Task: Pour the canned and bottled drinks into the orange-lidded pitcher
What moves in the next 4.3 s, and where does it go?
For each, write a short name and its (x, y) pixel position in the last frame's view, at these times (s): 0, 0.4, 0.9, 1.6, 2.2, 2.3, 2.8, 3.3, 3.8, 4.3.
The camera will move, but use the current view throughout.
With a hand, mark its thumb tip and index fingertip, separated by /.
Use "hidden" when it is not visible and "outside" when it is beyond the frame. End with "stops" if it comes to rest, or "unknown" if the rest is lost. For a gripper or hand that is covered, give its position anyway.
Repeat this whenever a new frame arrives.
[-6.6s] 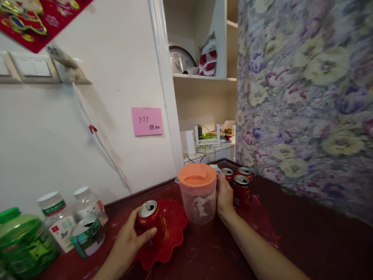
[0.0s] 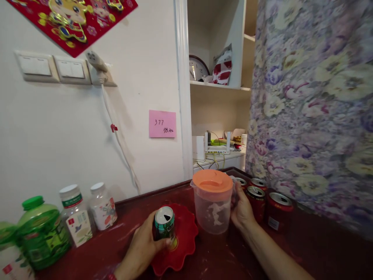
clear pitcher with orange lid: (215, 203) (217, 206) (209, 206) (210, 214) (208, 216) (208, 215) stops
green drink can: (164, 225) (166, 226) (168, 229) stops
left hand: (169, 237)/(164, 210) (168, 237)/(165, 213) (169, 243)/(166, 219) (175, 249)/(167, 224) (177, 250)/(167, 227) stops

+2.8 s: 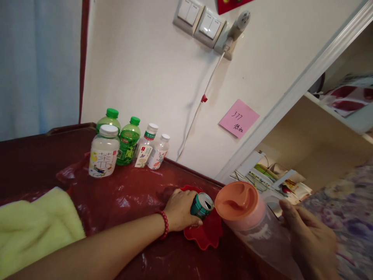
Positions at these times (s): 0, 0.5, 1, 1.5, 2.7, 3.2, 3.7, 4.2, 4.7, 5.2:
right hand: (280, 201)/(281, 218) (280, 201)/(281, 217) (281, 201)/(281, 215) (281, 201)/(283, 217) (284, 202)/(289, 218) (286, 201)/(289, 217) (285, 200)/(288, 216) (285, 198)/(288, 215) (284, 197)/(287, 214) (285, 198)/(286, 212)

